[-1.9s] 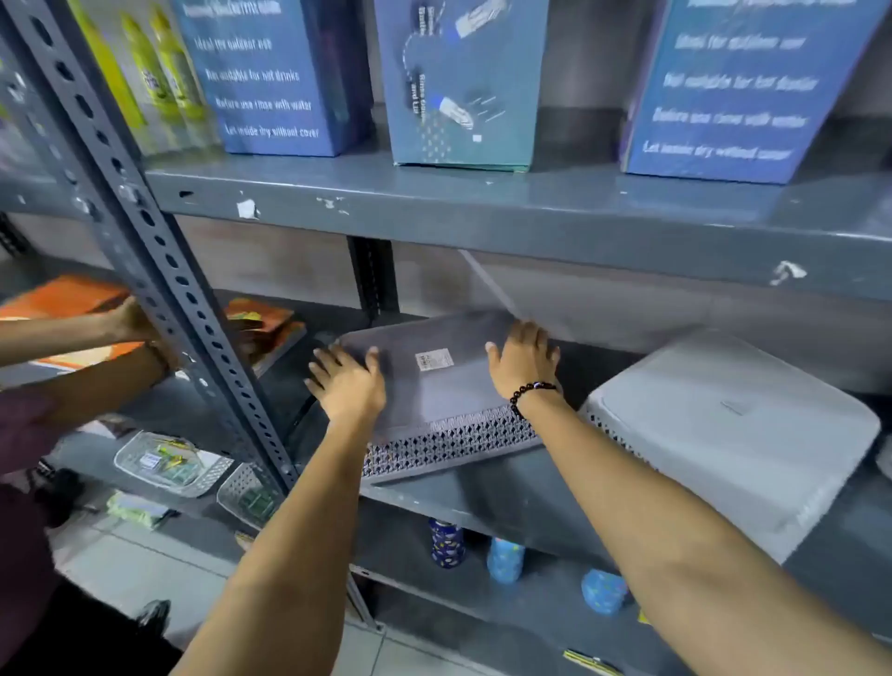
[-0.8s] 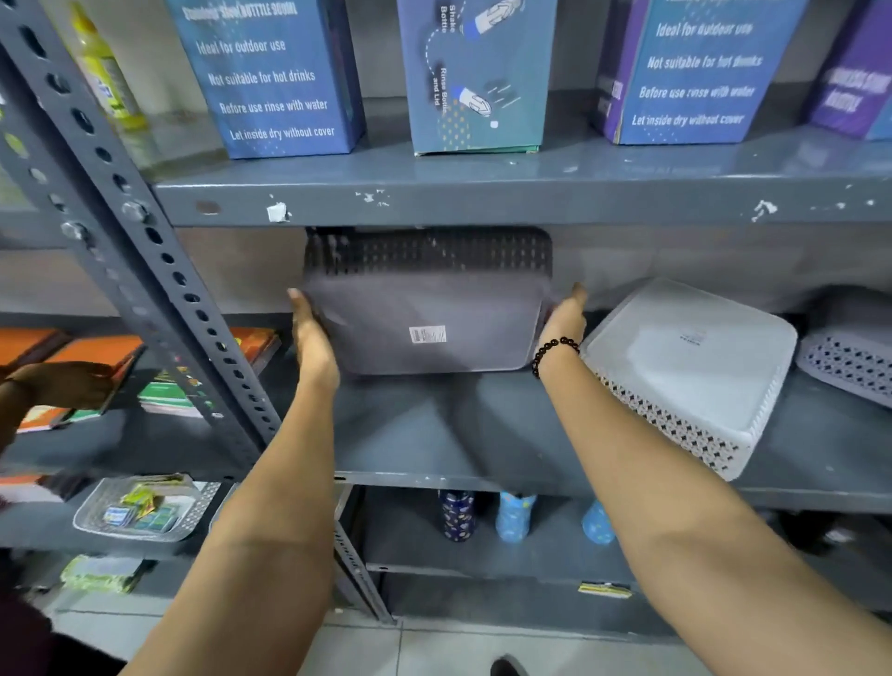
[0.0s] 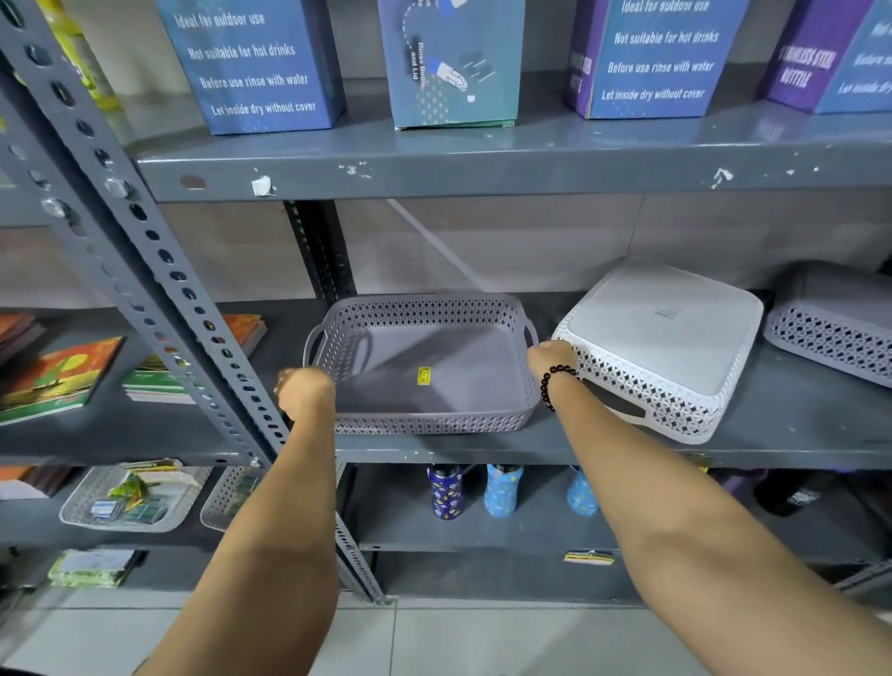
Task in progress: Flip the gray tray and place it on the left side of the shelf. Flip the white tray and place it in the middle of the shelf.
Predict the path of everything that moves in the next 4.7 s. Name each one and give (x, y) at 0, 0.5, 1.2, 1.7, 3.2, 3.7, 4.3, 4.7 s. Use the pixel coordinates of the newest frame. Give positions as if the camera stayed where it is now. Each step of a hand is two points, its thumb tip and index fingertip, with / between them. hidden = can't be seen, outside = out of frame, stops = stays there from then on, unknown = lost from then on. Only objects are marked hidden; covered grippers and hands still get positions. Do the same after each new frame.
white perforated plastic tray: (659, 346) (659, 346) (659, 344) (635, 347) (628, 333) (666, 300) (690, 310) (658, 366)
left hand: (301, 382)/(289, 385) (309, 391)/(292, 390) (395, 340)/(375, 328) (593, 308)/(564, 300) (587, 281)/(556, 298) (588, 231)/(603, 238) (582, 251)/(614, 284) (576, 351)/(572, 332)
right hand: (540, 363)/(533, 366) (542, 368)/(543, 366) (565, 326)/(569, 305) (711, 315)/(713, 294) (734, 247)/(740, 268) (880, 251)/(801, 285) outside/(832, 321) (795, 355)/(785, 368)

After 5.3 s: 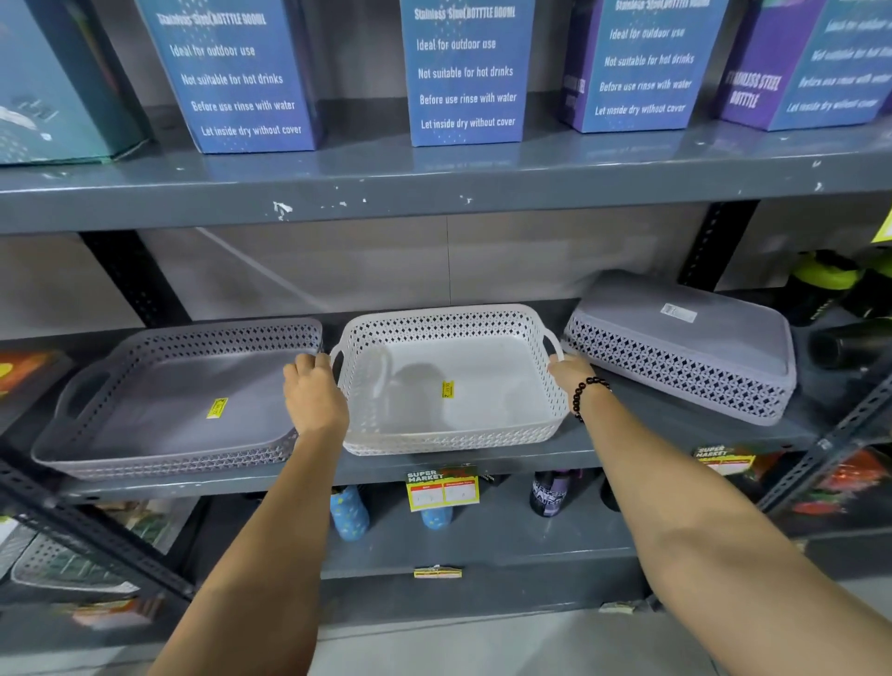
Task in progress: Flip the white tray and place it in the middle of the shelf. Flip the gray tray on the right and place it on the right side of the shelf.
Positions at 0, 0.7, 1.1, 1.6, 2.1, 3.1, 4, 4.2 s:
white perforated plastic tray: (449, 379) (439, 380) (440, 381) (422, 381) stops
gray perforated plastic tray: (680, 343) (680, 343) (680, 343) (673, 336) (673, 340) (679, 318) (655, 363) (648, 362)
left hand: (318, 392)/(321, 363) (317, 389)/(318, 367) (338, 372)/(332, 348) (506, 334)/(502, 315) (615, 299)/(590, 293) (556, 282)/(569, 311) (558, 349)/(546, 340) (550, 331)/(528, 328)
right hand: (553, 363)/(539, 360) (540, 358)/(537, 367) (540, 358)/(550, 367) (639, 331)/(637, 342) (775, 318)/(771, 318) (884, 301)/(839, 317) (801, 371)/(795, 376) (765, 338)/(771, 318)

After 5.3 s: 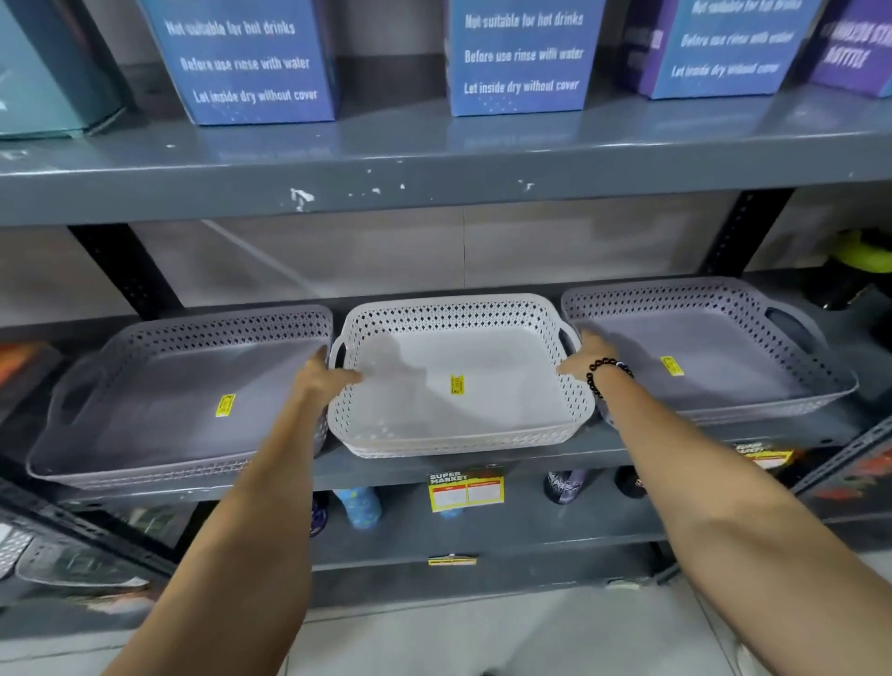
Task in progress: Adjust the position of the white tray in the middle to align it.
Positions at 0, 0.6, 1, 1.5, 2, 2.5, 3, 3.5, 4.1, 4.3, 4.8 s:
left hand: (363, 380)/(327, 351) (341, 384)/(334, 333) (342, 351)/(336, 327) (338, 348)/(337, 327) (343, 345)/(343, 324) stops
right hand: (558, 375)/(578, 341) (576, 362)/(568, 310) (574, 356)/(570, 311) (584, 351)/(574, 312) (589, 349)/(577, 310) stops

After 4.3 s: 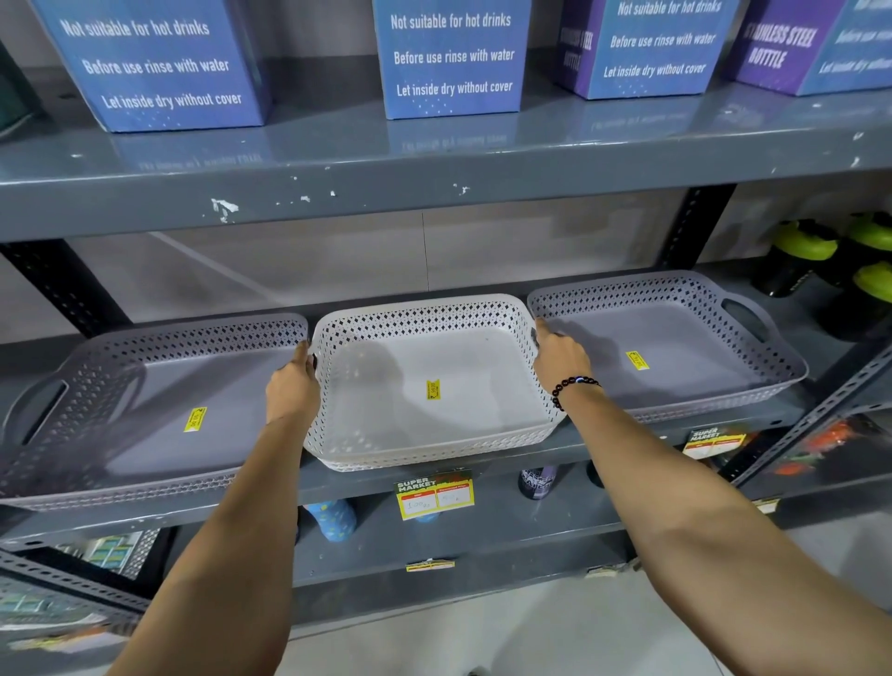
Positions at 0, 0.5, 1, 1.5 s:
left hand: (304, 356)/(303, 337) (304, 356)/(303, 337) (304, 356)/(303, 336) (309, 360)/(281, 363)

